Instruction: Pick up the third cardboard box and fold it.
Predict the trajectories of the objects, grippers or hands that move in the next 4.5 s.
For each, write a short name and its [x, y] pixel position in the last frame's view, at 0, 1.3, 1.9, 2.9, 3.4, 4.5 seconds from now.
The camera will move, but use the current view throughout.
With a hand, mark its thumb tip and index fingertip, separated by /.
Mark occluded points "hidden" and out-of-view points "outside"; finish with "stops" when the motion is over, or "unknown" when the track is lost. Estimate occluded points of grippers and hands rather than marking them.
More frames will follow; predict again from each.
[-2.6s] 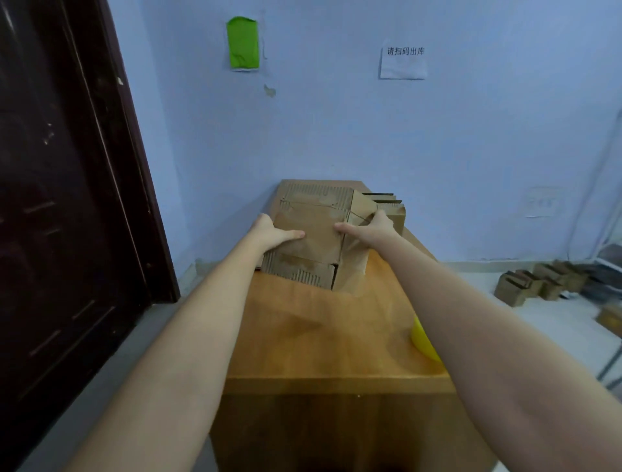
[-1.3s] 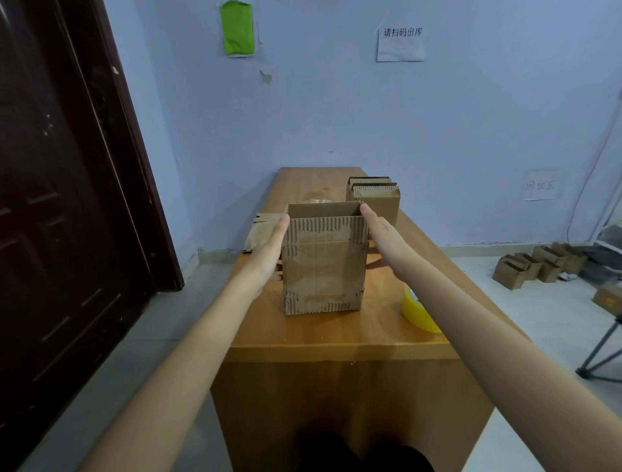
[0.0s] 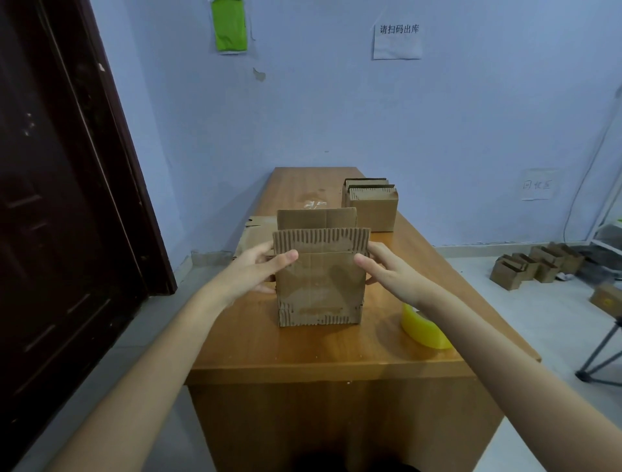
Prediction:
small brown cardboard box: [321, 274] [324, 277] [325, 279] [325, 266] [324, 283] [319, 299]
left hand: [296, 250]/[295, 242] [291, 240]/[289, 236] [294, 241]/[276, 239] [289, 294]/[287, 257] [294, 327]/[280, 277] [280, 258]/[282, 261]
right hand: [353, 252]/[344, 243] [361, 236]/[353, 237] [356, 237]/[363, 231] [352, 265]/[351, 270] [353, 309]/[354, 260] [353, 290]/[346, 270]

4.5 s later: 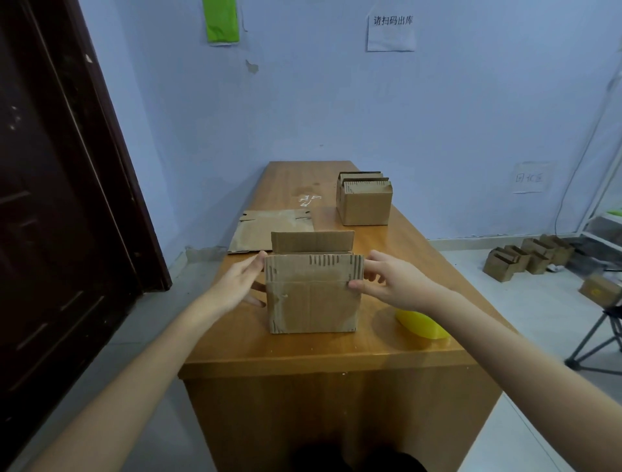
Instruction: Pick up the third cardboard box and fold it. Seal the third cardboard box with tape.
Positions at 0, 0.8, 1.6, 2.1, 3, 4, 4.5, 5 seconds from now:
small brown cardboard box: [313, 292] [320, 293] [332, 292] [332, 292] [324, 291] stops
yellow tape roll: [422, 321] [422, 321] [429, 310] [377, 222] [302, 243] [299, 231] [307, 225] [313, 226]
left hand: [274, 252]/[276, 255] [285, 263]/[290, 235] [293, 264]/[307, 254] [297, 261]/[309, 254] [280, 233]/[289, 243] [283, 245]/[284, 247] [279, 242]/[284, 245] [284, 234]/[282, 246]
right hand: [347, 282]/[340, 263] [352, 262]/[346, 249] [413, 330]/[415, 274] [375, 220]/[360, 199] [321, 238]/[309, 236] [312, 247]/[322, 226] [328, 222]/[330, 216] [336, 229]/[329, 230]

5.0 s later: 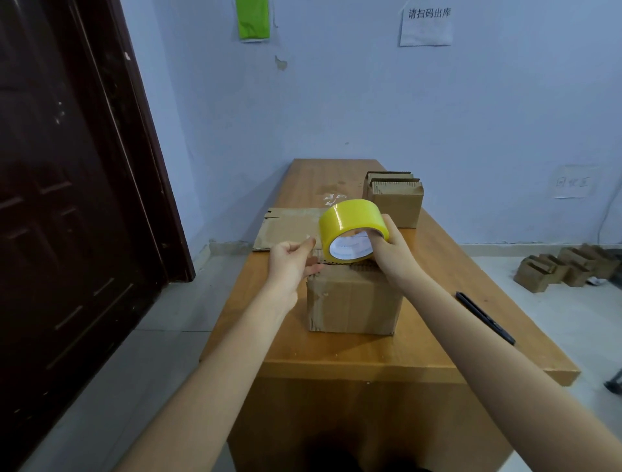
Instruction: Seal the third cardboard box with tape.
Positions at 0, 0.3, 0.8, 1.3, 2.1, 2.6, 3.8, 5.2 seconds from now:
small brown cardboard box: [354, 295] [354, 295] [354, 295] [354, 295] [354, 295] [354, 295] [337, 297] [335, 295]
yellow tape roll: [352, 231] [355, 233] [354, 236] [349, 237] [339, 238] [339, 239] [322, 239] [335, 238]
left hand: [313, 235]/[311, 247] [301, 243]/[308, 253] [302, 243]/[298, 256] [299, 249]/[297, 263] [305, 263]/[302, 277] [292, 278]/[291, 280] [320, 270]/[304, 244] [331, 283]/[308, 258]
right hand: [367, 232]/[360, 233] [376, 237]/[373, 236] [362, 231]/[368, 218] [360, 224]/[368, 235] [343, 229]/[350, 228] [343, 233]/[350, 229] [328, 227]/[339, 234] [350, 241]/[353, 227]

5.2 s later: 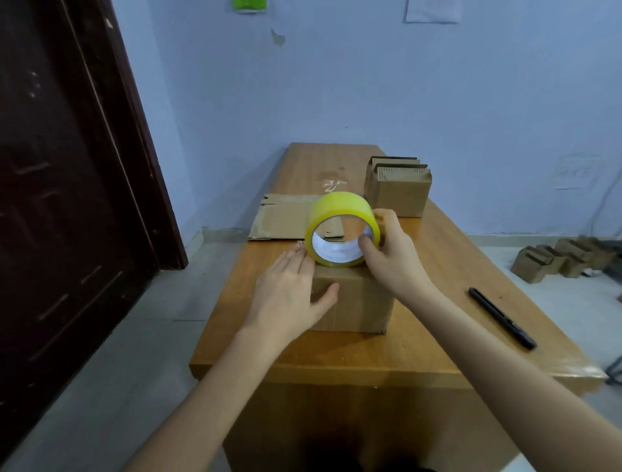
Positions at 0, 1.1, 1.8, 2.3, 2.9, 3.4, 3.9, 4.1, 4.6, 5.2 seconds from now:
yellow tape roll: [342, 229] [386, 230] [372, 230] [402, 230] [394, 231] stops
left hand: [338, 279]/[311, 250] [345, 273]/[314, 221] [356, 275]/[333, 239] [355, 278]/[334, 234] [364, 260]/[338, 218] [371, 275]/[346, 232] [368, 273]/[349, 236] [368, 273]/[350, 240] [369, 271]/[354, 240] [384, 279]/[356, 243]
right hand: [360, 232]/[362, 216] [396, 232]/[392, 223] [375, 228]/[384, 233] [408, 233]/[403, 233] [399, 243]/[389, 249] [400, 243]/[396, 238] [402, 238]/[401, 232] [404, 233]/[407, 232] [407, 237]/[413, 235] [393, 245]/[390, 244]

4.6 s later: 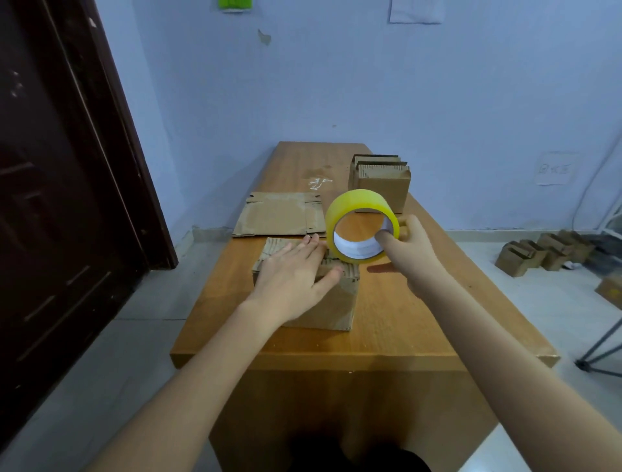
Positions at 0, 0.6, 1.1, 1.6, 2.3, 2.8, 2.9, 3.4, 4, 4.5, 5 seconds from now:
yellow tape roll: [362, 226] [360, 225] [380, 233] [386, 269] stops
left hand: [340, 262]/[328, 233] [352, 269]/[330, 237] [343, 267]/[332, 229] [343, 266]/[331, 228] [342, 267]/[328, 233] [341, 267]/[327, 233] [342, 267]/[328, 233] [325, 267]/[301, 222] [296, 269]/[254, 243] [250, 253]/[262, 251] [247, 252]/[256, 244]
right hand: [377, 230]/[383, 228] [365, 237]/[362, 236] [379, 247]/[373, 242] [380, 281]/[377, 279] [377, 242]/[376, 214] [358, 255]/[350, 237] [360, 256]/[352, 238] [310, 255]/[317, 232] stops

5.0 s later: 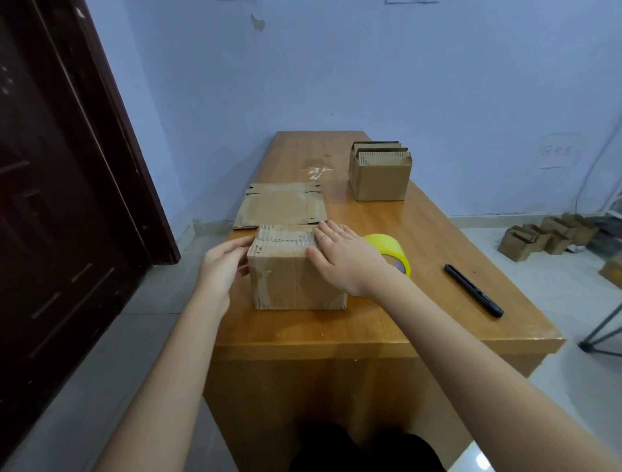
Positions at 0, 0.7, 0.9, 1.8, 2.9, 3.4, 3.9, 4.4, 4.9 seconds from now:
yellow tape roll: [388, 255] [388, 255] [388, 255] [376, 260] [406, 265] stops
black pen-shaped cutter: [473, 290] [473, 290] [473, 290] [473, 290] [473, 290] [473, 290] [473, 290] [473, 290] [461, 258]
left hand: [248, 244]/[256, 235] [305, 237]/[292, 203] [311, 242]/[302, 224] [357, 257]/[348, 218] [349, 277]/[338, 214] [344, 281]/[338, 216] [341, 279]/[345, 218] [342, 284]/[348, 234] [346, 284]/[349, 232]
right hand: [308, 245]/[316, 223] [310, 246]/[317, 224] [312, 245]/[318, 220] [384, 238]/[377, 244] [356, 230]/[357, 202] [339, 277]/[344, 223] [331, 280]/[342, 224] [425, 252]/[430, 245] [466, 269]/[470, 262]

